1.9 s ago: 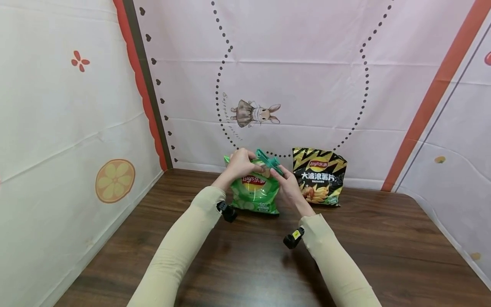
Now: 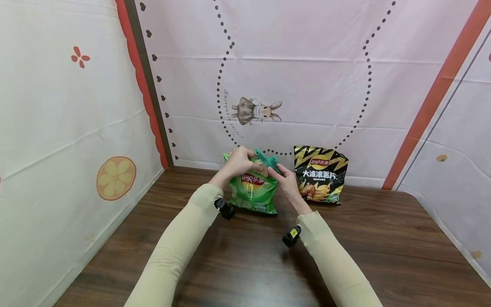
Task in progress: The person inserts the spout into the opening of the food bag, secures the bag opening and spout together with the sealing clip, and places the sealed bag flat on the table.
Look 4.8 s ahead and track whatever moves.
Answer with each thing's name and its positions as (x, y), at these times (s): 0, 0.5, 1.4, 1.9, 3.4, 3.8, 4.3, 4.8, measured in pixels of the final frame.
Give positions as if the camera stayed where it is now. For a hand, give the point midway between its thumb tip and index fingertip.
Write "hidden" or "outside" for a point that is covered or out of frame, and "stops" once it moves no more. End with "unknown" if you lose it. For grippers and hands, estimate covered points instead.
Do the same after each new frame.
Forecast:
left hand: (253, 166) (256, 168) (260, 160) (259, 154) (254, 153) (256, 151) (249, 140) (265, 164)
right hand: (267, 164) (268, 166) (269, 165) (268, 166) (263, 165) (266, 165) (283, 168) (303, 171)

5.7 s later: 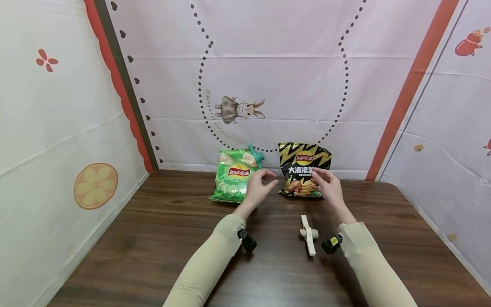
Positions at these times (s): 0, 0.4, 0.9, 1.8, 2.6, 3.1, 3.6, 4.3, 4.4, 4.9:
cream sealing clip: (308, 235) (308, 235) (308, 235) (308, 235) (302, 233) (299, 231) (296, 223) (292, 212) (292, 211) (288, 203)
cream capped spout: (312, 234) (312, 234) (312, 234) (311, 235) (307, 234) (303, 230) (299, 222) (295, 210) (295, 207) (292, 199)
left hand: (274, 179) (285, 188) (294, 200) (288, 199) (284, 198) (282, 202) (280, 202) (274, 198) (273, 197) (269, 192)
right hand: (311, 171) (318, 174) (323, 192) (311, 229) (303, 231) (299, 227) (296, 218) (292, 206) (292, 204) (291, 197)

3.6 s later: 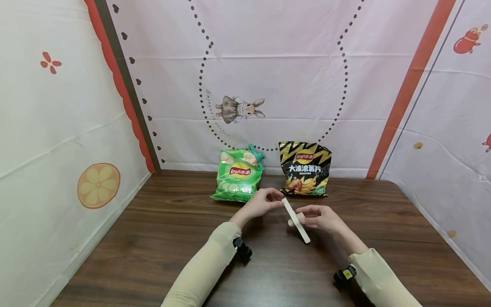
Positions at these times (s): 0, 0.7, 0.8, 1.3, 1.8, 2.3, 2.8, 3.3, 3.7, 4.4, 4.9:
cream sealing clip: (296, 221) (293, 209) (292, 209) (289, 201) stops
cream capped spout: (299, 219) (295, 207) (295, 204) (292, 196) (292, 198) (291, 199) (292, 199) (293, 198) stops
left hand: (281, 200) (275, 196) (274, 195) (270, 190) (269, 193) (268, 195) (269, 196) (269, 196) (271, 196) (271, 194) (274, 198)
right hand: (296, 216) (292, 204) (292, 202) (291, 195) (290, 198) (289, 197) (291, 197) stops

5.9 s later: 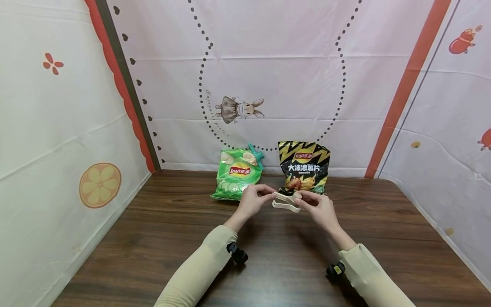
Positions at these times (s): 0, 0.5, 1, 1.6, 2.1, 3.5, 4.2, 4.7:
cream sealing clip: (288, 203) (290, 208) (293, 219) (293, 228) (293, 231) stops
cream capped spout: (297, 197) (297, 201) (298, 201) (306, 200) (314, 197) (328, 188) (331, 189) (332, 187)
left hand: (274, 195) (275, 198) (275, 206) (275, 214) (273, 222) (276, 151) (278, 152) (280, 155)
right hand: (294, 197) (294, 201) (299, 197) (308, 195) (317, 192) (333, 185) (335, 186) (337, 184)

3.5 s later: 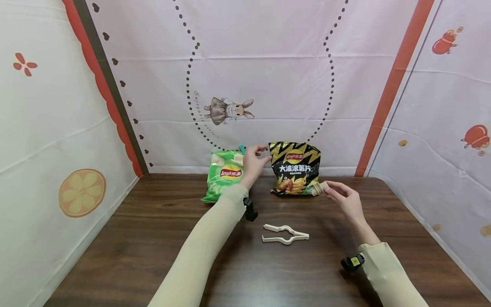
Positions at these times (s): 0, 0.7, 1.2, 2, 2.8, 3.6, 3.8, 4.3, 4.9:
black and yellow Lay's chip bag: (295, 169) (296, 172) (297, 172) (293, 180) (291, 192) stops
cream capped spout: (319, 188) (322, 189) (323, 187) (325, 185) (326, 177) (322, 171) (322, 170) (319, 171) (317, 172)
left hand: (267, 152) (269, 153) (272, 156) (267, 166) (261, 173) (259, 176) (261, 176) (262, 176) (265, 170)
right hand: (324, 185) (326, 186) (328, 184) (330, 182) (331, 174) (327, 168) (327, 166) (323, 167) (320, 169)

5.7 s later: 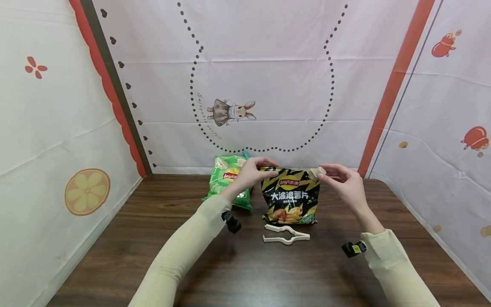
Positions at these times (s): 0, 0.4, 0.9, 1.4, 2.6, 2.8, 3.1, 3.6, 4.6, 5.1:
left hand: (276, 169) (288, 171) (295, 174) (295, 173) (293, 172) (293, 172) (292, 173) (292, 173) (292, 178) (294, 180)
right hand: (319, 171) (317, 170) (318, 171) (316, 172) (313, 171) (315, 171) (313, 171) (313, 172) (307, 172) (307, 172)

